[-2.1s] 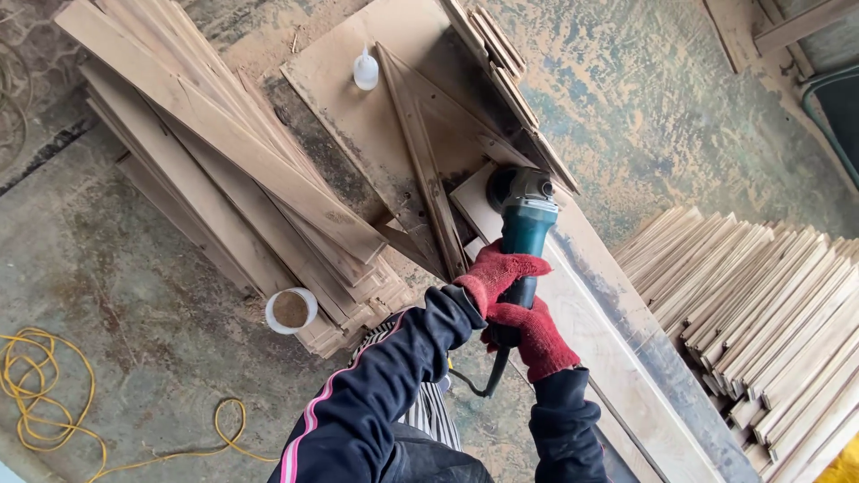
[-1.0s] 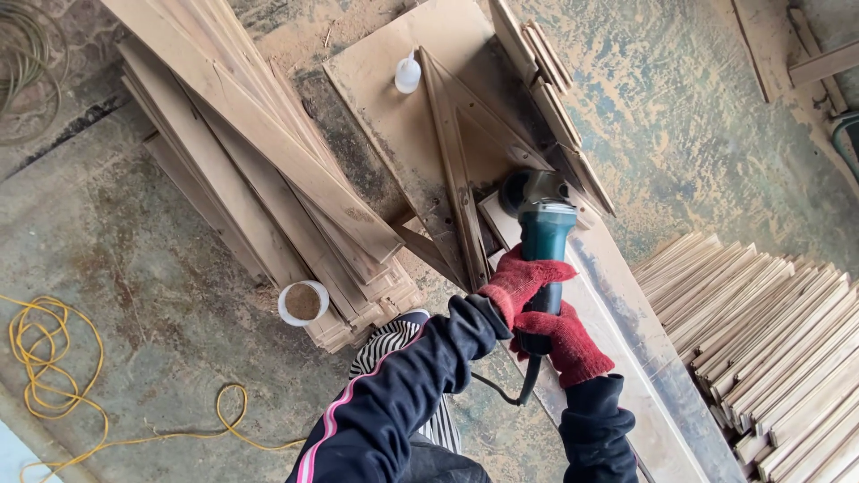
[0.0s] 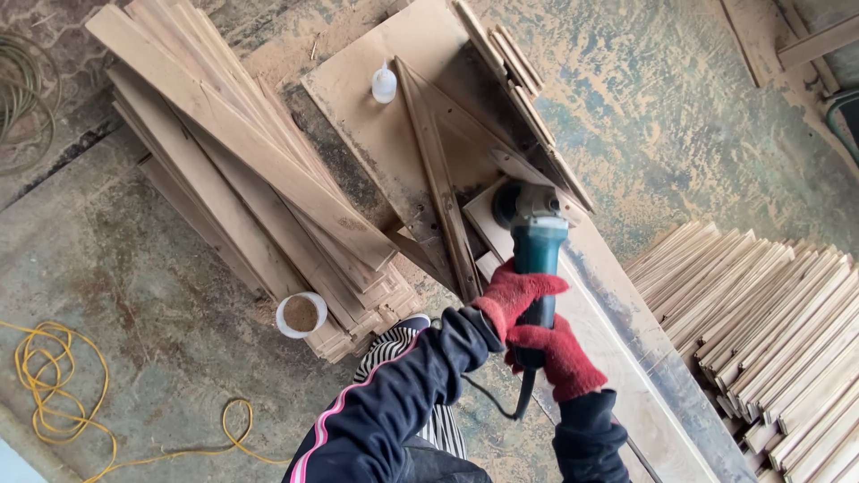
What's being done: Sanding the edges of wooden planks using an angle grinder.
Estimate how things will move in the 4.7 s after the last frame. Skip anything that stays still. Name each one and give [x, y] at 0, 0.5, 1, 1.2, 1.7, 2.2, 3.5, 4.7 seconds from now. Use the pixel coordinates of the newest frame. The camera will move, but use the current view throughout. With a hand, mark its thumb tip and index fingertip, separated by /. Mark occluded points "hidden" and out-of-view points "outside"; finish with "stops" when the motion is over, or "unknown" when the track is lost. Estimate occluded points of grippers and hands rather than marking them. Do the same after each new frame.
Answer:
teal angle grinder: [536, 262] [615, 417] [544, 336] [500, 291] [502, 261] [494, 259] [593, 405] [555, 328]
left hand: [561, 279]/[539, 264] [627, 463]/[611, 433] [561, 372]/[551, 346] [519, 320]/[507, 303] [526, 287]/[515, 268] [516, 283]/[507, 267] [609, 444]/[595, 415] [569, 358]/[560, 339]
right hand: [508, 334]/[513, 330] [547, 437]/[540, 426] [504, 400]/[505, 386] [479, 368]/[480, 356] [490, 338]/[491, 328] [485, 336]/[484, 327] [574, 455]/[565, 458] [517, 384]/[511, 375]

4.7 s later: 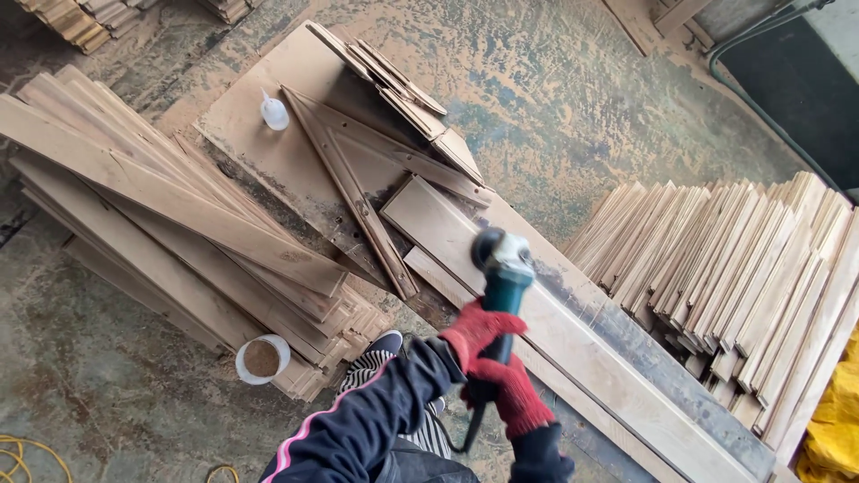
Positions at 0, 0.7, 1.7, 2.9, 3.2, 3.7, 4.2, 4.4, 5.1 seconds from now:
teal angle grinder: [501, 303] [530, 340] [507, 329] [466, 282] [420, 238] [517, 323] [486, 305] [435, 248] [428, 243]
left hand: [517, 329]/[509, 312] [547, 372]/[534, 354] [530, 331]/[526, 319] [486, 280]/[482, 272] [437, 231]/[436, 229] [541, 323]/[537, 310] [508, 302]/[504, 289] [459, 236]/[450, 231] [453, 234]/[445, 230]
right hand: [475, 366]/[471, 360] [496, 402]/[493, 398] [497, 354]/[490, 336] [459, 308]/[449, 302] [412, 262]/[405, 258] [514, 351]/[505, 341] [479, 330]/[468, 318] [412, 271]/[415, 263] [402, 262]/[410, 260]

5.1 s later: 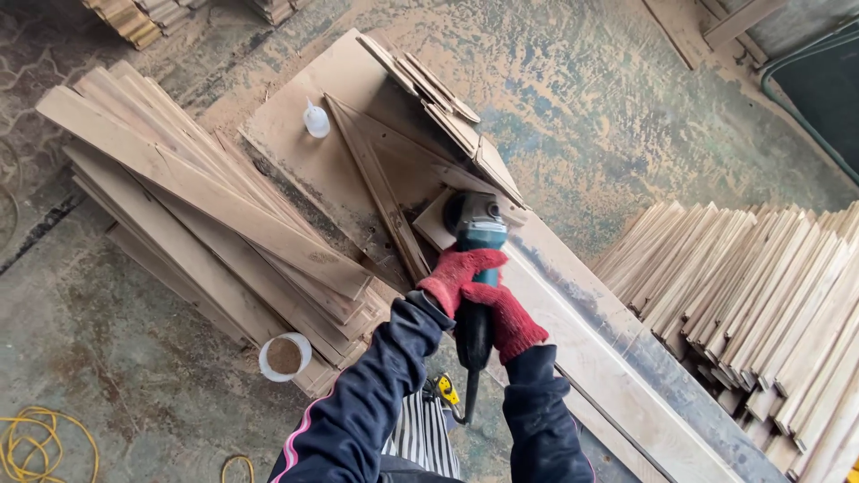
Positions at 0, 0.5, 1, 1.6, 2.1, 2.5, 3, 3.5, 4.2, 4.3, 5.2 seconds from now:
teal angle grinder: [478, 266] [478, 272] [472, 273] [543, 327] [581, 415] [518, 305] [512, 304] [565, 410] [538, 388] [547, 392] [566, 387]
left hand: [502, 258]/[493, 252] [498, 256]/[485, 254] [489, 255]/[473, 253] [566, 318]/[547, 305] [615, 430]/[601, 409] [542, 298]/[527, 285] [531, 299]/[518, 291] [587, 412]/[577, 393] [560, 386]/[549, 370] [566, 396]/[554, 379] [589, 392]/[576, 372]
right hand: [455, 287]/[459, 282] [461, 309]/[463, 295] [453, 310]/[454, 298] [530, 359]/[526, 348] [570, 439]/[555, 428] [500, 326]/[500, 316] [499, 328]/[497, 317] [548, 424]/[547, 416] [519, 404]/[518, 397] [526, 409]/[526, 402] [549, 401]/[546, 389]

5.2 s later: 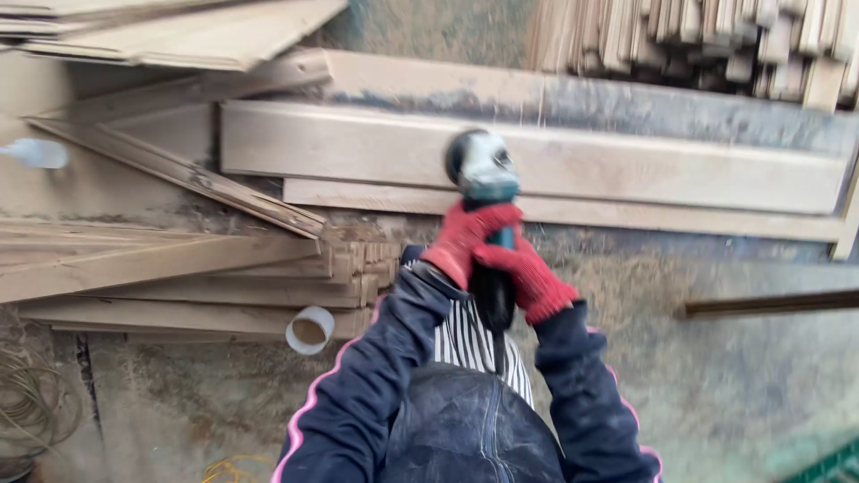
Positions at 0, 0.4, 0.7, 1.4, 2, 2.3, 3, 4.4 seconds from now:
teal angle grinder: [491, 221] [512, 211] [581, 226] [597, 202] [572, 204] [630, 255] [633, 337] [451, 234]
left hand: [516, 208]/[501, 196] [540, 211]/[524, 199] [607, 235]/[585, 218] [614, 204]/[605, 190] [593, 210]/[586, 189] [651, 273]/[657, 235] [737, 423]/[713, 353] [474, 239]/[470, 228]
right hand: [469, 252]/[477, 238] [495, 272]/[500, 255] [562, 277]/[565, 260] [651, 357]/[650, 344] [618, 355]/[618, 352] [628, 386]/[629, 381] [578, 350]/[577, 314] [440, 285]/[451, 250]

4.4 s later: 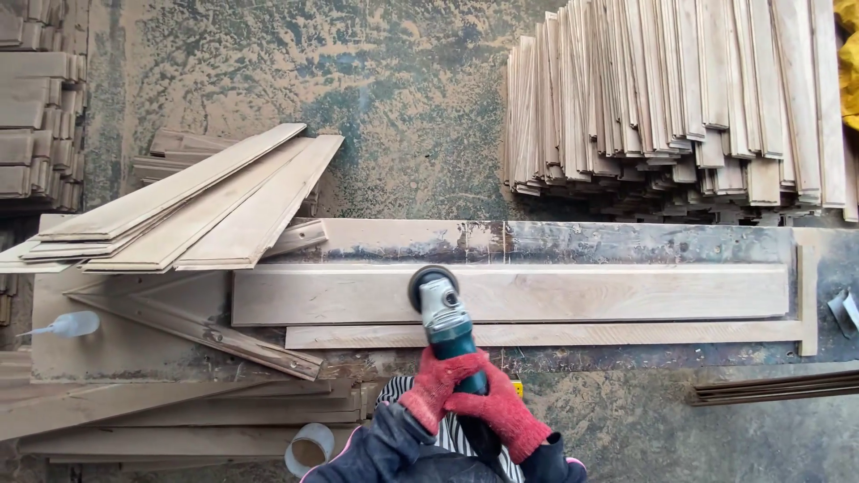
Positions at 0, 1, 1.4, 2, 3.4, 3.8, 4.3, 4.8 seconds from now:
teal angle grinder: [458, 356] [521, 365] [430, 357] [478, 360] [525, 368] [441, 360] [366, 352] [442, 342]
left hand: [478, 363]/[474, 349] [544, 378]/[531, 355] [448, 357]/[440, 342] [499, 366]/[487, 349] [550, 367]/[532, 345] [461, 349]/[449, 333] [384, 333]/[371, 318] [464, 328]/[452, 318]
right hand: [451, 406]/[458, 366] [516, 405]/[514, 387] [428, 404]/[430, 372] [475, 400]/[474, 381] [505, 415]/[514, 395] [418, 418]/[430, 393] [341, 416]/[355, 388] [425, 400]/[435, 379]

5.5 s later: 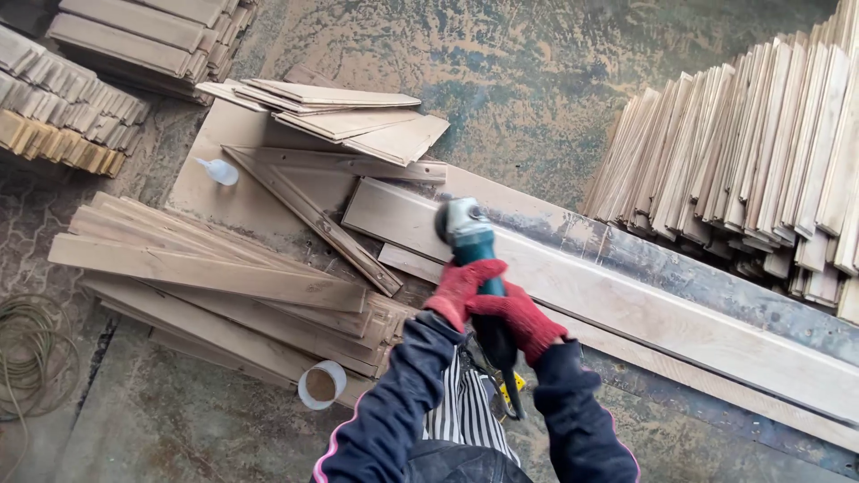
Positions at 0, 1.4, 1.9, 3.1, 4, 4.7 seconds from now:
teal angle grinder: [481, 272] [457, 307] [601, 364] [469, 302] [708, 365] [714, 380]
left hand: [496, 262]/[483, 254] [475, 295]/[449, 288] [622, 367]/[603, 345] [469, 276]/[468, 288] [727, 374]/[702, 353] [739, 396]/[708, 369]
right hand: [461, 310]/[469, 299] [437, 347]/[450, 330] [579, 396]/[587, 385] [451, 346]/[460, 329] [689, 398]/[692, 385] [689, 409]/[692, 397]

